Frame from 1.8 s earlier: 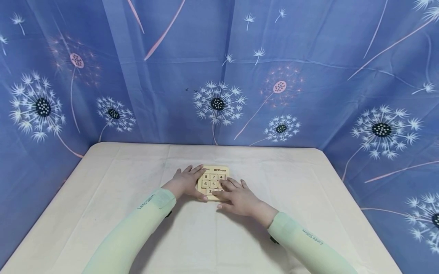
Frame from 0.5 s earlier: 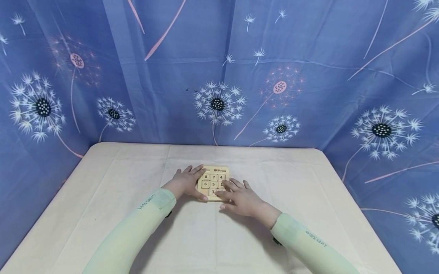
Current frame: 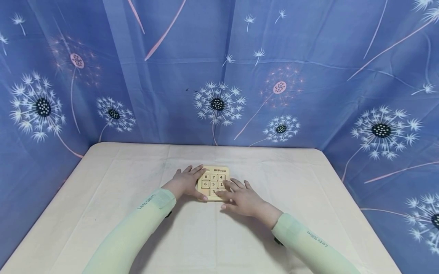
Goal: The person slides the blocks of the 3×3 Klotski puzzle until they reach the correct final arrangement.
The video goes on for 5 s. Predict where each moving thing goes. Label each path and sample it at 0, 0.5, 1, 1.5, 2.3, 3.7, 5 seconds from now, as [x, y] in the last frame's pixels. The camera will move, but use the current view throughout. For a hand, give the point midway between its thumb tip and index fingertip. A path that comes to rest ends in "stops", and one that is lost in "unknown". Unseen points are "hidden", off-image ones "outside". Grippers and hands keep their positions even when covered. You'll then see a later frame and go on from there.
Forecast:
right hand: [221, 200] [220, 200] [214, 193] [210, 191] [210, 192] [211, 197] [212, 200]

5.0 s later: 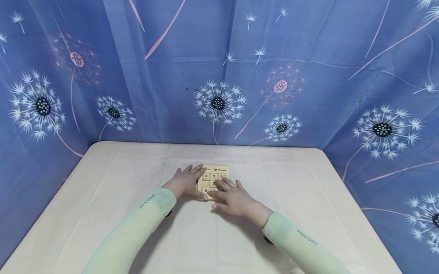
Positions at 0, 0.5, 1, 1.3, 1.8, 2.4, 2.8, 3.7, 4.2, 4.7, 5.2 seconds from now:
right hand: [212, 199] [212, 200] [211, 192] [211, 188] [210, 183] stops

